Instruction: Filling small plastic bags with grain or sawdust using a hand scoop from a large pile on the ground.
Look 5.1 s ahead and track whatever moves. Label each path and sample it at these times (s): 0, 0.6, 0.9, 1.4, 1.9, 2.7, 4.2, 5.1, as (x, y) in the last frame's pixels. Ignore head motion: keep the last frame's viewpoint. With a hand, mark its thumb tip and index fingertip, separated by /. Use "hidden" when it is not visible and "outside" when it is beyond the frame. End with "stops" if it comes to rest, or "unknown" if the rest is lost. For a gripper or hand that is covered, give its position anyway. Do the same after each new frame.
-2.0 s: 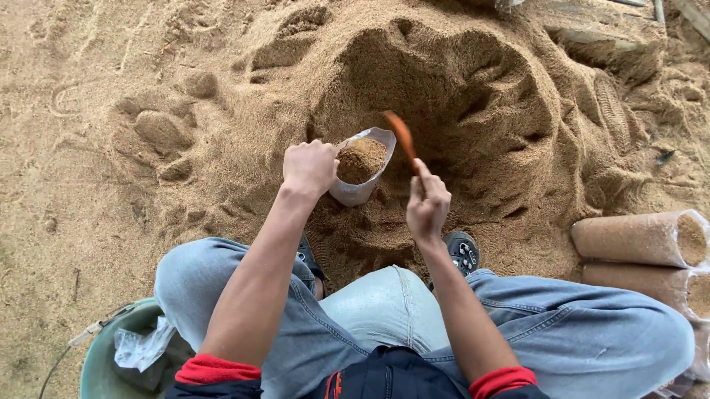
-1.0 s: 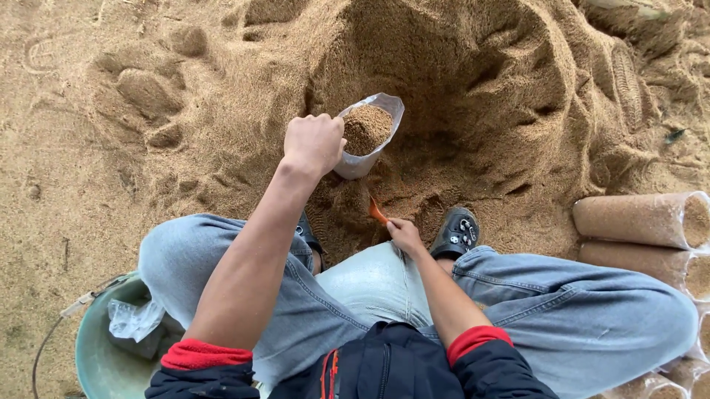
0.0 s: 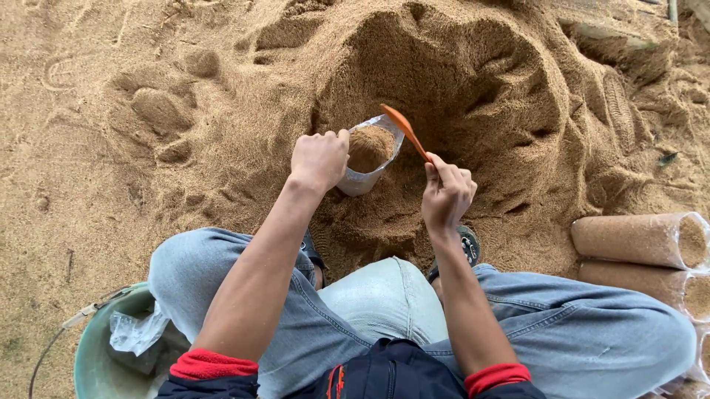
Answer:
orange plastic scoop: (406, 130) (442, 163) (462, 164) (470, 125) (462, 152) (431, 116) (406, 168) (425, 107)
left hand: (346, 159)/(337, 148) (344, 162)/(336, 150) (345, 163)/(334, 153) (346, 155)/(335, 147) (346, 153)/(336, 144) (341, 155)/(329, 144) (366, 131)/(356, 111) (350, 140)/(341, 130)
right hand: (429, 160)/(431, 155) (438, 195)/(441, 184) (448, 183)/(458, 175) (454, 154)/(465, 143) (455, 176)/(458, 171) (457, 135)/(446, 147) (415, 188)/(406, 188) (447, 145)/(446, 131)

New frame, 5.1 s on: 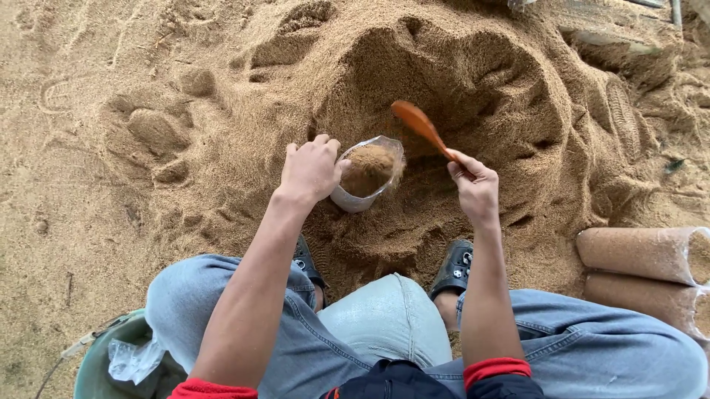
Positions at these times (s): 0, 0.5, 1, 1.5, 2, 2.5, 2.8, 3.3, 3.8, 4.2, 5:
orange plastic scoop: (423, 127) (418, 177) (399, 194) (416, 151) (427, 126) (451, 164) (429, 165) (407, 179) (415, 143) (446, 145) (411, 155)
right hand: (446, 166)/(445, 152) (417, 212)/(418, 197) (405, 214)/(401, 212) (443, 172)/(432, 182) (452, 166)/(446, 159) (436, 191)/(443, 180) (439, 189)/(436, 183) (423, 187)/(414, 192) (451, 157)/(442, 166) (457, 176)/(451, 169) (435, 171)/(424, 176)

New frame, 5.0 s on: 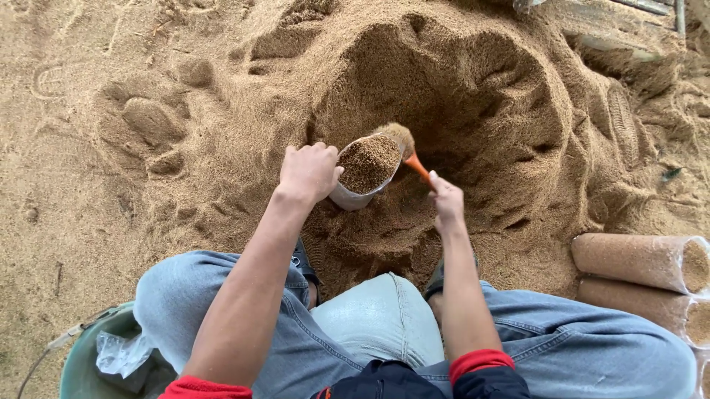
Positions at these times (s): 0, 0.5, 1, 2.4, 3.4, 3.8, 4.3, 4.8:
orange plastic scoop: (409, 155) (407, 124) (396, 113) (496, 163) (485, 160) (477, 161) (481, 153) (476, 159)
clear plastic bag of sawdust: (366, 170) (365, 167) (367, 169) (444, 200) stops
left hand: (339, 171)/(331, 163) (342, 170)/(332, 162) (344, 177)/(336, 180) (422, 193)/(405, 202) (423, 199)/(411, 206) (420, 191)/(405, 200) (418, 192)/(411, 197) (420, 195)/(404, 198)
right hand: (433, 172)/(422, 177) (443, 158)/(437, 155) (395, 142)/(399, 151) (477, 189)/(477, 197) (476, 193)/(478, 198) (475, 197)/(480, 201) (481, 191)/(479, 197) (470, 190)/(480, 199)

